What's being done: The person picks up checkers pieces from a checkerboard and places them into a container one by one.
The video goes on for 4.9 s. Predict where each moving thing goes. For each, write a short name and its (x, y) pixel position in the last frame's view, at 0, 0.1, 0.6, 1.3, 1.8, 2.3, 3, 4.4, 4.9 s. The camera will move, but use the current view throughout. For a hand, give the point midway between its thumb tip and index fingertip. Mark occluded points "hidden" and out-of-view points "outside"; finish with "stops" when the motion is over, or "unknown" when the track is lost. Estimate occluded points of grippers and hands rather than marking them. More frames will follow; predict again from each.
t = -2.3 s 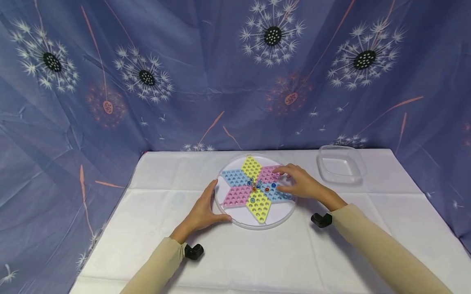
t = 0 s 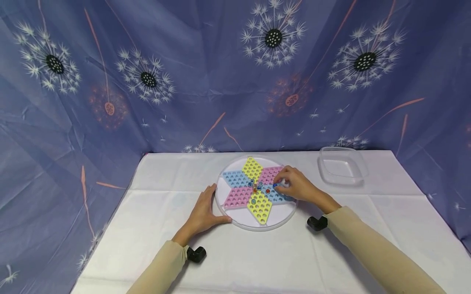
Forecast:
dark blue marble: (274, 185) (275, 184) (277, 172) (276, 164) (278, 161) (290, 153) (312, 148) (325, 159) (324, 160)
right hand: (280, 187) (280, 185) (282, 174) (281, 166) (282, 163) (294, 155) (317, 149) (331, 159) (330, 160)

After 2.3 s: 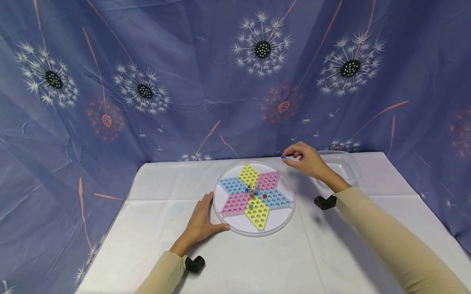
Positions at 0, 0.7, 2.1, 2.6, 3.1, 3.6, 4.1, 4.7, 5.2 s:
dark blue marble: (283, 157) (303, 151) (316, 161) (315, 163) (318, 171) stops
right hand: (287, 159) (309, 152) (324, 162) (323, 163) (323, 161) (324, 161) (326, 158) (324, 152) (319, 149)

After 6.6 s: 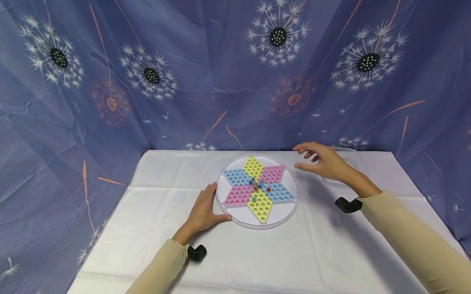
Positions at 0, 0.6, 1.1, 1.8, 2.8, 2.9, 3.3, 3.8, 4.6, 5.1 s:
red marble: (269, 189) (269, 189) (269, 189) (268, 189) (268, 188) (268, 188) (268, 188) (269, 184) (272, 166) (273, 164)
right hand: (299, 158) (282, 172) (272, 185) (271, 190) (272, 192) (272, 192) (272, 192) (275, 186) (276, 169) (278, 166)

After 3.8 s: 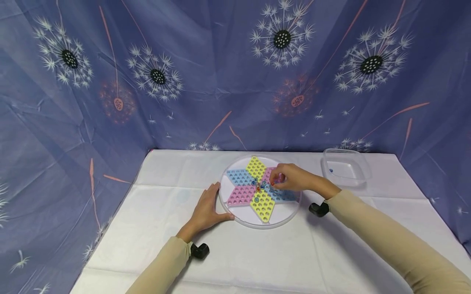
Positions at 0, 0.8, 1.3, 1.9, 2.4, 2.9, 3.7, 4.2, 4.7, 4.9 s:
red marble: (272, 184) (275, 166) (276, 165) (294, 156) (312, 153) (327, 153) (333, 160) (332, 162) (330, 168) (330, 168)
right hand: (277, 187) (279, 170) (281, 167) (299, 159) (316, 155) (332, 154) (336, 162) (336, 164) (335, 161) (334, 159)

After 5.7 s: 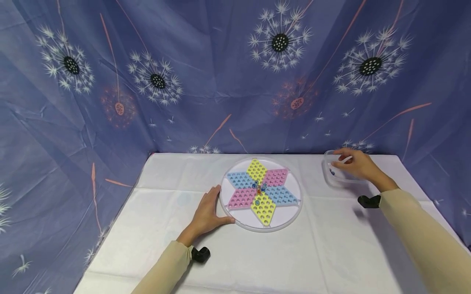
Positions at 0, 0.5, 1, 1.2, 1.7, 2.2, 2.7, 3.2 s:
right hand: (337, 158) (332, 154) (318, 153) (311, 153) (292, 158) (276, 171) (269, 182) (268, 187)

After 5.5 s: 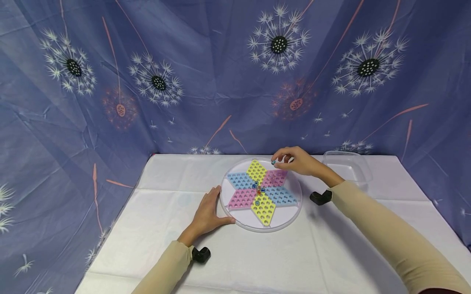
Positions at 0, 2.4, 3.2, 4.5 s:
light blue marble: (273, 162) (323, 147) (334, 154) (330, 166)
right hand: (278, 164) (329, 147) (338, 154) (335, 157)

